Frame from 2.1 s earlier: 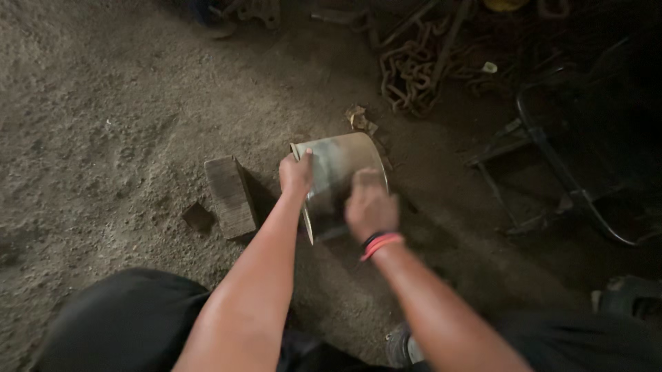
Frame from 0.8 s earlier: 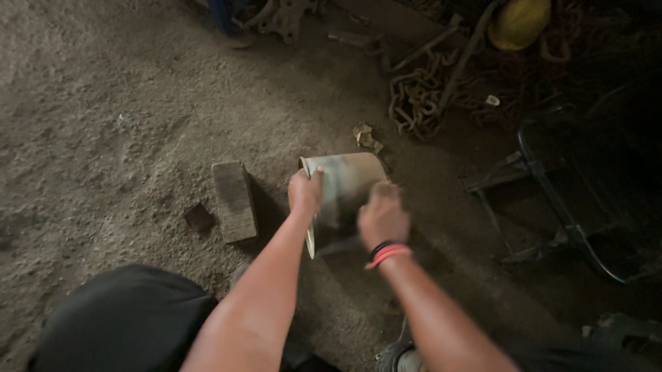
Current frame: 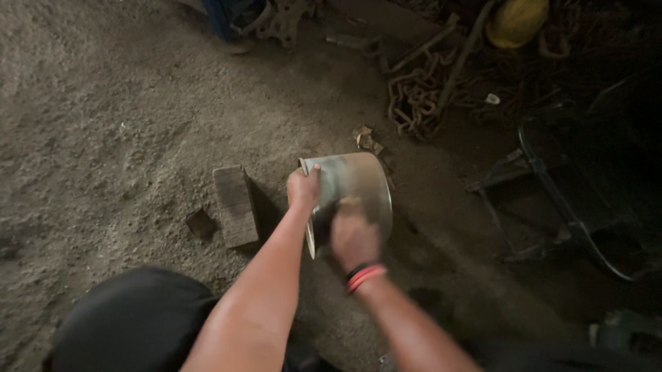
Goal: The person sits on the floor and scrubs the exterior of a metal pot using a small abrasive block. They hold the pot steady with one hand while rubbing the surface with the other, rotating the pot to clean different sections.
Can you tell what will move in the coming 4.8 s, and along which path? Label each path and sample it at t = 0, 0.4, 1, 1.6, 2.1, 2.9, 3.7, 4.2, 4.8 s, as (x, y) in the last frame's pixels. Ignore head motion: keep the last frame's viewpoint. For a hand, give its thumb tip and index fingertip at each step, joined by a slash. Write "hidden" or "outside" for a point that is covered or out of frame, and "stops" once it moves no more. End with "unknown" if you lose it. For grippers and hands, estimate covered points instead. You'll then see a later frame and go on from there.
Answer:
right hand: (340, 221)/(342, 202) (328, 228)/(331, 205) (316, 234)/(319, 212) (334, 220)/(337, 199) (321, 231)/(328, 206) (381, 187)/(390, 171) (330, 232)/(331, 208) (317, 243)/(321, 215) (320, 243)/(321, 214)

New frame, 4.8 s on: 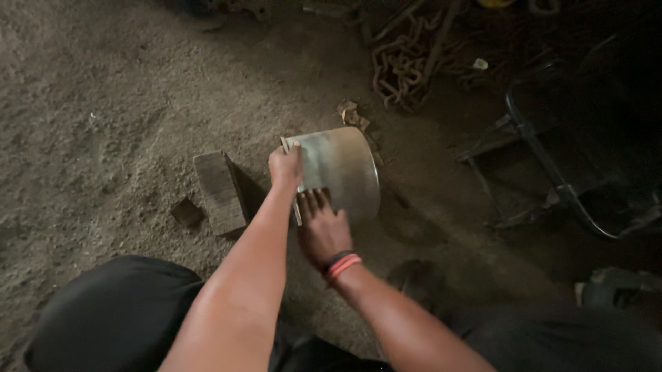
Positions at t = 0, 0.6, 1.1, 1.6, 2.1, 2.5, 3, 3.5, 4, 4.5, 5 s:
small abrasive block: (316, 197) (320, 199) (321, 200) (321, 201) (335, 199) hidden hidden hidden hidden hidden hidden
left hand: (297, 142)/(297, 153) (297, 147)/(293, 153) (296, 147)/(292, 155) (298, 146)/(293, 157) (300, 146)/(295, 161) (309, 153)/(300, 169) (300, 140)/(295, 155) (300, 152)/(292, 164) (296, 139)/(285, 151) (290, 137)/(279, 148) (290, 136)/(286, 147)
right hand: (307, 225)/(306, 195) (329, 209)/(326, 184) (326, 210)/(324, 186) (323, 230)/(322, 219) (348, 209)/(334, 183) (340, 194)/(337, 169) (337, 225)/(344, 195) (329, 159)/(335, 147) (335, 201)/(341, 175) (330, 228)/(341, 200) (339, 227)/(349, 201)

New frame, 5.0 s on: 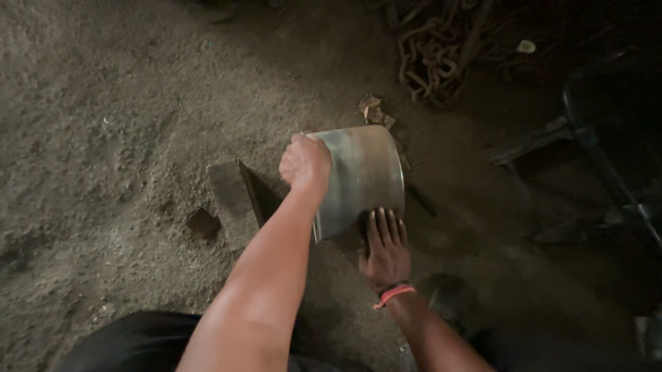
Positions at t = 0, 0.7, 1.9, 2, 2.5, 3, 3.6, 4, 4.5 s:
metal pot: (357, 180) (351, 182) (357, 184) (358, 185) (344, 184) (355, 194) (351, 188) (349, 185) (350, 193)
left hand: (308, 136)/(305, 147) (316, 142)/(304, 152) (324, 138)/(311, 146) (326, 142)/(313, 150) (311, 136)/(302, 143) (326, 156)/(312, 161) (321, 145)/(308, 149) (318, 142)/(307, 148) (321, 156)/(308, 161)
right hand: (363, 237)/(374, 209) (349, 169)/(356, 146) (360, 224)/(370, 193) (363, 190)/(367, 163) (354, 214)/(361, 183) (359, 147)/(364, 145) (362, 166)/(370, 147) (351, 171)/(365, 147) (361, 166)/(369, 148)

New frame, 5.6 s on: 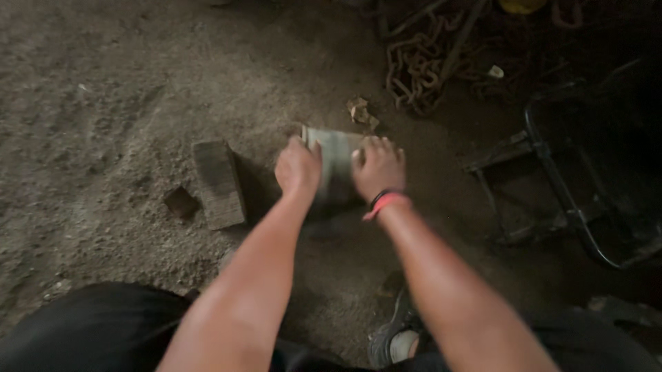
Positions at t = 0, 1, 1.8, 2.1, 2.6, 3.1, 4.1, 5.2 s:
metal pot: (344, 181) (341, 179) (346, 177) (340, 180) (342, 178) (340, 197) (337, 177) (336, 180)
left hand: (316, 142)/(302, 150) (309, 134)/(304, 145) (311, 132)/(304, 138) (302, 145)/(305, 153) (308, 157)/(312, 167) (298, 150)/(300, 160) (296, 153)/(308, 169) (297, 155)/(308, 169)
right hand: (357, 153)/(367, 139) (341, 207)/(348, 176) (332, 202)/(335, 172) (364, 184)/(374, 157) (370, 176)/(378, 151) (371, 182)/(375, 162) (358, 176)/(361, 159) (356, 160)/(360, 145)

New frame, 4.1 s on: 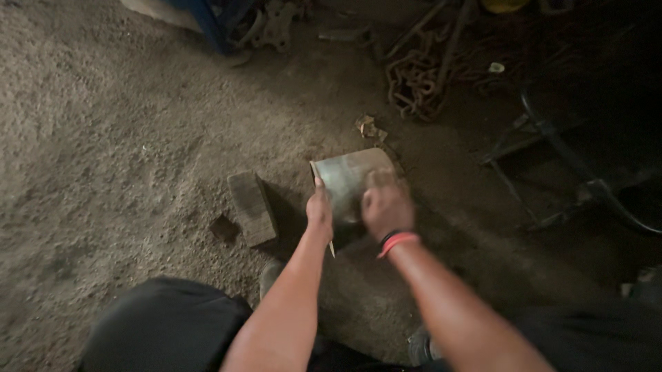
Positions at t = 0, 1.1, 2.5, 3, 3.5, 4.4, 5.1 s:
small abrasive block: hidden hidden hidden (341, 179) (351, 184) (387, 175) (390, 174)
right hand: (371, 194)/(372, 177) (366, 179)/(370, 165) (355, 175)/(358, 175) (331, 195)/(327, 181) (337, 205)/(336, 188) (378, 183)/(384, 162) (351, 203)/(351, 188)

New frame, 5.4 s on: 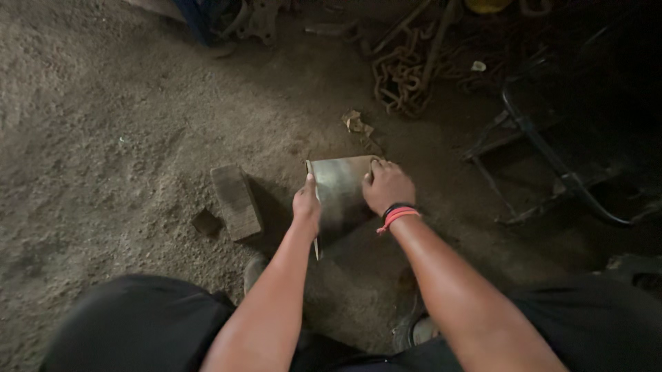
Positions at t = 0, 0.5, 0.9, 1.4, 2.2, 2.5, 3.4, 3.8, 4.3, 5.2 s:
metal pot: (351, 203) (351, 203) (351, 205) (354, 203) (357, 208) (354, 206) (352, 209) (352, 208) (349, 213) (356, 215)
left hand: (309, 175)/(320, 185) (311, 175)/(323, 187) (309, 178)/(320, 187) (311, 175)/(324, 188) (313, 180)/(321, 196) (315, 179)/(317, 189) (357, 220)/(356, 181) (351, 210)/(357, 175) (348, 216)/(351, 178) (366, 242)/(364, 189)
right hand: (366, 173)/(371, 164) (354, 186)/(363, 175) (359, 179)/(369, 174) (363, 176)/(370, 168) (346, 190)/(349, 185) (373, 174)/(379, 168) (368, 177)/(371, 176) (375, 198)/(376, 184) (371, 198)/(373, 187) (380, 182)/(378, 185)

